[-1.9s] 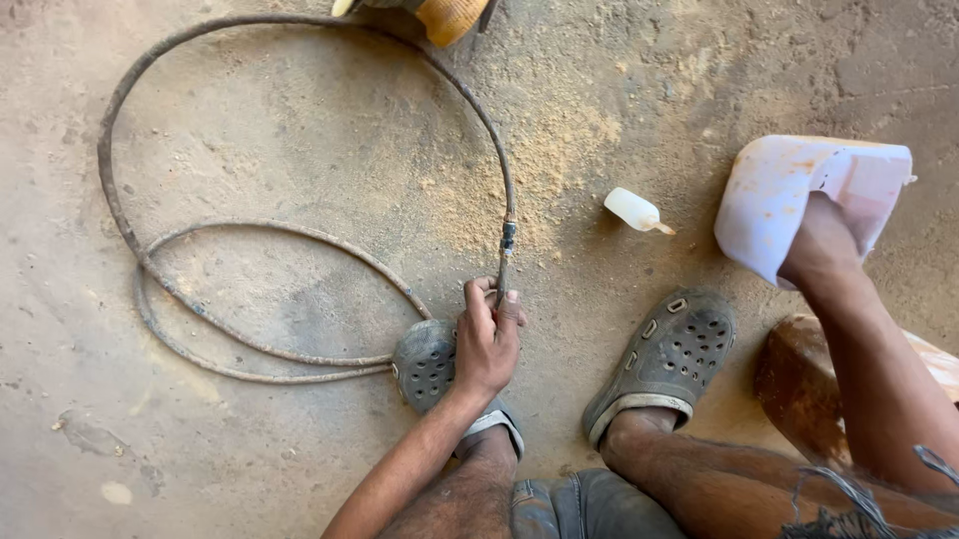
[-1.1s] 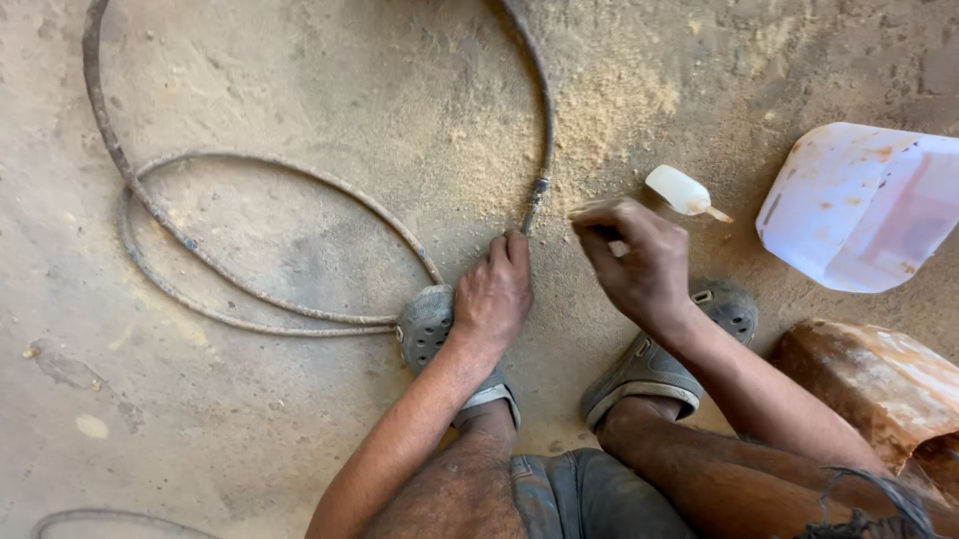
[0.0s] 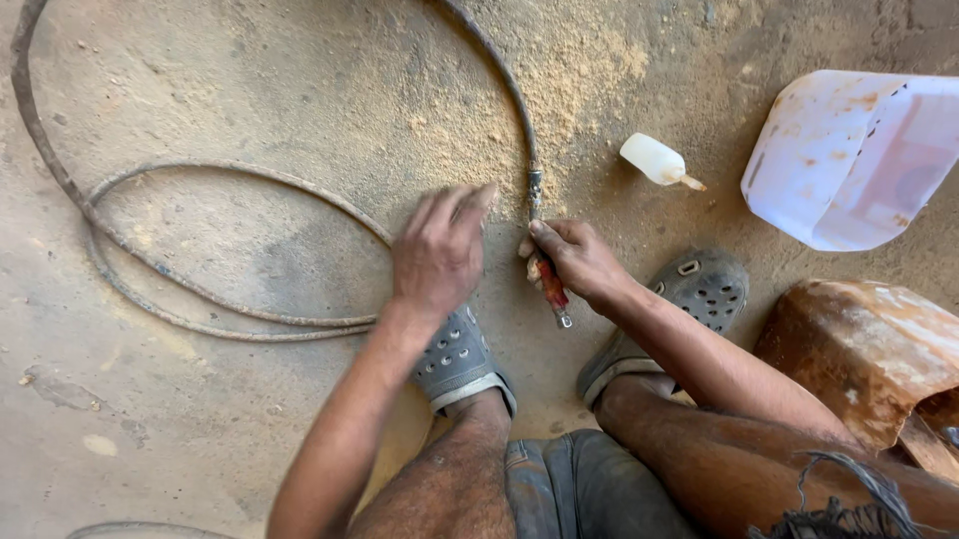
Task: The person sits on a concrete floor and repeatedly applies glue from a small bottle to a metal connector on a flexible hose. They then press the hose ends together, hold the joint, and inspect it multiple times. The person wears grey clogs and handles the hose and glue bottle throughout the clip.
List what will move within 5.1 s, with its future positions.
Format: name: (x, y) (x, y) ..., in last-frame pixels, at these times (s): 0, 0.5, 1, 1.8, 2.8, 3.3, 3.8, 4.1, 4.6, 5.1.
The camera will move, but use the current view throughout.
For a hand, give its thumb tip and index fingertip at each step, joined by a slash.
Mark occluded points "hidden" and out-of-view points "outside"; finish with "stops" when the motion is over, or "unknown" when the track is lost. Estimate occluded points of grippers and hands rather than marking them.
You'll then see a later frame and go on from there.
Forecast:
grey hose with metal connector: (535, 183) (524, 185) (532, 198) (540, 206) (513, 188) (513, 189) (507, 236) (508, 222) (507, 200) (507, 200)
left hand: (486, 207)/(505, 183) (483, 129)/(489, 135) (456, 198)/(461, 206) (472, 200)/(474, 196) (432, 179)/(433, 200) (453, 176)/(435, 185) (455, 250)/(449, 232) (437, 230)/(448, 220) (450, 190)/(443, 196) (449, 206)/(446, 196)
right hand: (536, 223)/(528, 255) (554, 225)/(570, 217) (585, 202)/(598, 199) (601, 210)/(610, 204) (567, 200)/(564, 182) (565, 203)/(560, 194) (571, 233)/(565, 217) (572, 216)/(574, 210) (560, 211)/(561, 199) (549, 200)/(547, 187)

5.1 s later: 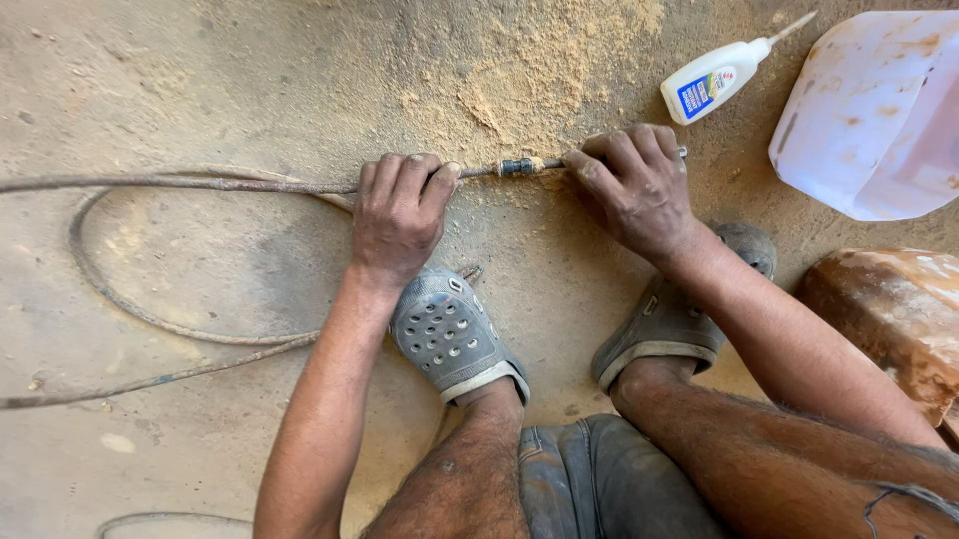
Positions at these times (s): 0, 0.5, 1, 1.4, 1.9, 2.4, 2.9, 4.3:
grey hose with metal connector: (517, 166) (514, 173) (515, 155) (498, 155) (459, 119) (465, 125) (476, 162) (573, 318)
left hand: (453, 175)/(449, 165) (434, 180)/(432, 177) (441, 153)/(437, 151) (419, 144)/(418, 157) (384, 117)/(391, 106) (408, 128)/(389, 132) (436, 202)/(416, 184) (501, 339)/(489, 315)
right hand: (563, 164)/(561, 148) (560, 165)/(558, 156) (555, 150)/(545, 136) (539, 162)/(537, 146) (510, 116)/(496, 100) (515, 130)/(501, 118) (521, 149)/(506, 133) (621, 312)/(621, 279)

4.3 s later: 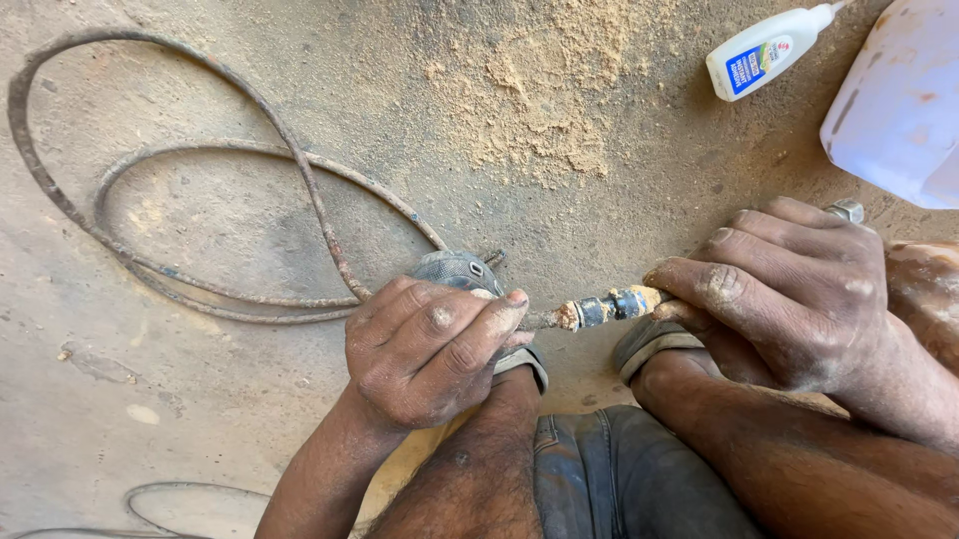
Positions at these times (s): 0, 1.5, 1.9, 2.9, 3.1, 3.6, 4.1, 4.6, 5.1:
grey hose with metal connector: (607, 308) (613, 313) (610, 305) (615, 339) (617, 355) (594, 327) (586, 228) (609, 183) (541, 258)
left hand: (529, 329)/(519, 303) (539, 344)/(518, 310) (542, 340)/(519, 311) (541, 374)/(552, 351) (547, 390)/(559, 358) (536, 346)/(534, 330) (550, 256)/(545, 240) (594, 212)/(585, 196) (625, 249)/(621, 209)
right hand: (657, 304)/(661, 268) (681, 309)/(669, 264) (662, 295)/(651, 256) (666, 357)/(673, 333) (674, 368)/(659, 361) (651, 327)/(629, 306) (724, 245)/(750, 201) (673, 136)/(659, 112) (620, 209)/(627, 183)

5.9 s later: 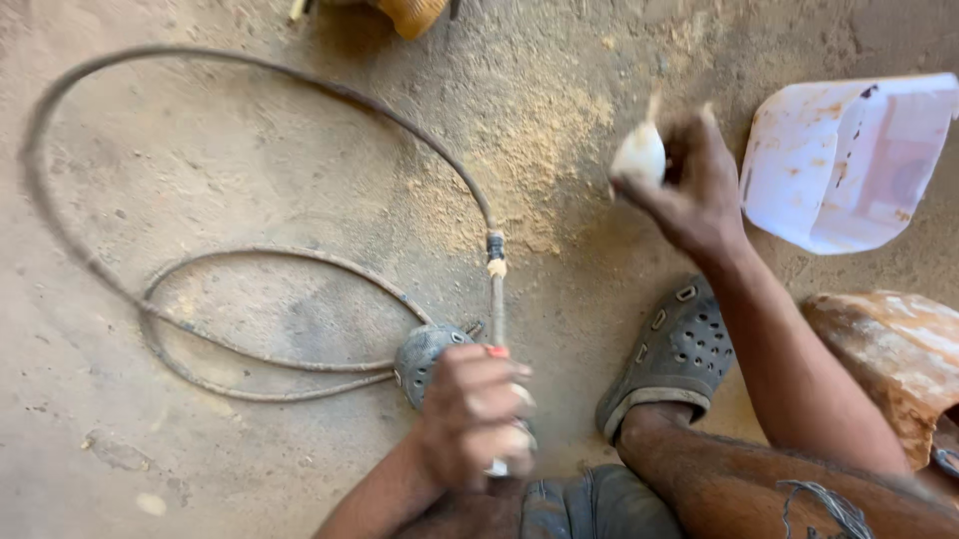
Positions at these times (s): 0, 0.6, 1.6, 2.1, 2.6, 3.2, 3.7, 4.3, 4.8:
grey hose with metal connector: (494, 247) (468, 270) (476, 267) (470, 243) (470, 244) (467, 248) (474, 288) stops
small white glue bottle: (640, 156) (614, 293) (624, 267) (626, 285) (619, 290) (636, 285) (604, 290) (559, 291) (560, 286)
left hand: (534, 421)/(524, 430) (516, 420)/(496, 426) (540, 431)/(518, 433) (510, 450)/(484, 451) (515, 453)/(482, 457) (511, 449)/(488, 458) (586, 410)/(547, 422) (578, 413)/(544, 419) (592, 424)/(552, 419)
right hand: (619, 177)/(665, 139) (617, 325)/(636, 269) (632, 291)/(646, 238) (624, 316)/(646, 256) (614, 322)/(634, 266) (631, 316)/(656, 260) (619, 316)/(623, 262) (572, 314)/(574, 265) (576, 303)/(578, 259)

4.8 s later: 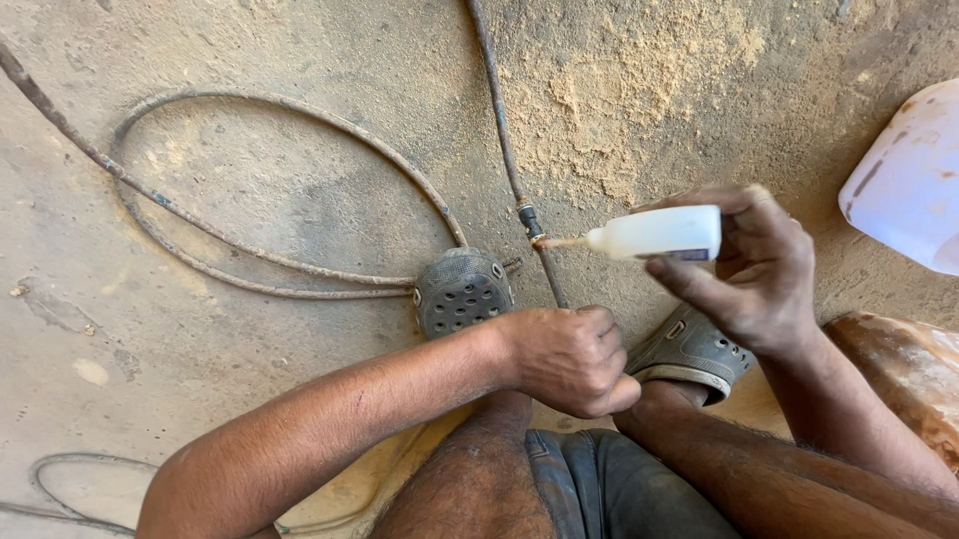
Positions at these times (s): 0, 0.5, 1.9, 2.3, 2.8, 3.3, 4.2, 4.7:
grey hose with metal connector: (530, 223) (635, 141) (675, 76) (673, 98) (597, 191) (603, 194) (595, 159) (518, 150)
small white glue bottle: (659, 235) (784, 255) (776, 214) (787, 192) (799, 141) stops
cut-open white plastic jug: (908, 177) (908, 177) (908, 177) (908, 177) (908, 177) (908, 177) outside (699, 130)
left hand: (624, 387)/(584, 375) (602, 375)/(579, 323) (576, 152)/(537, 117) (573, 222)/(553, 147) (642, 392)/(661, 383) (625, 388)/(645, 381) (596, 373)/(589, 366) (512, 388)/(506, 355)
right hand: (663, 259)/(683, 209) (755, 282)/(802, 237) (730, 236)/(808, 190) (758, 222)/(822, 170) (766, 144)/(839, 128) (820, 266)/(953, 256) outside (643, 245)/(560, 215)

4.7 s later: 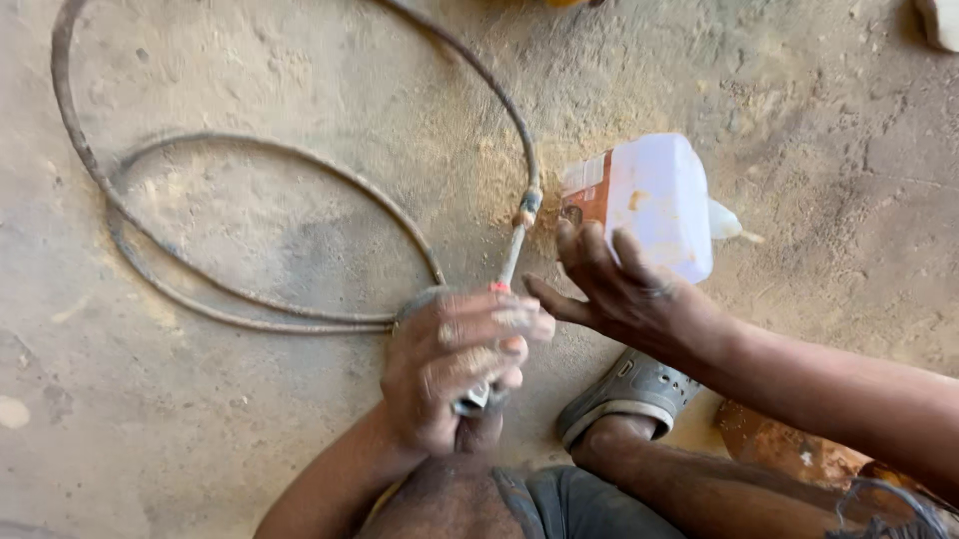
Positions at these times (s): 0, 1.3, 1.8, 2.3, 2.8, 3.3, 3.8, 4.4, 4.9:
grey hose with metal connector: (529, 202) (497, 153) (560, 200) (564, 205) (571, 210) (568, 207) (575, 202) (566, 212) (564, 220)
cut-open white plastic jug: (640, 204) hidden (905, 192) (939, 142) stops
left hand: (519, 379)/(514, 353) (403, 332)/(369, 286) (630, 367)/(643, 345) (637, 325)/(648, 306) (605, 343)/(629, 324) (525, 207)/(552, 190) (535, 146)/(533, 135) (511, 183)/(492, 178) (513, 212)/(507, 184)

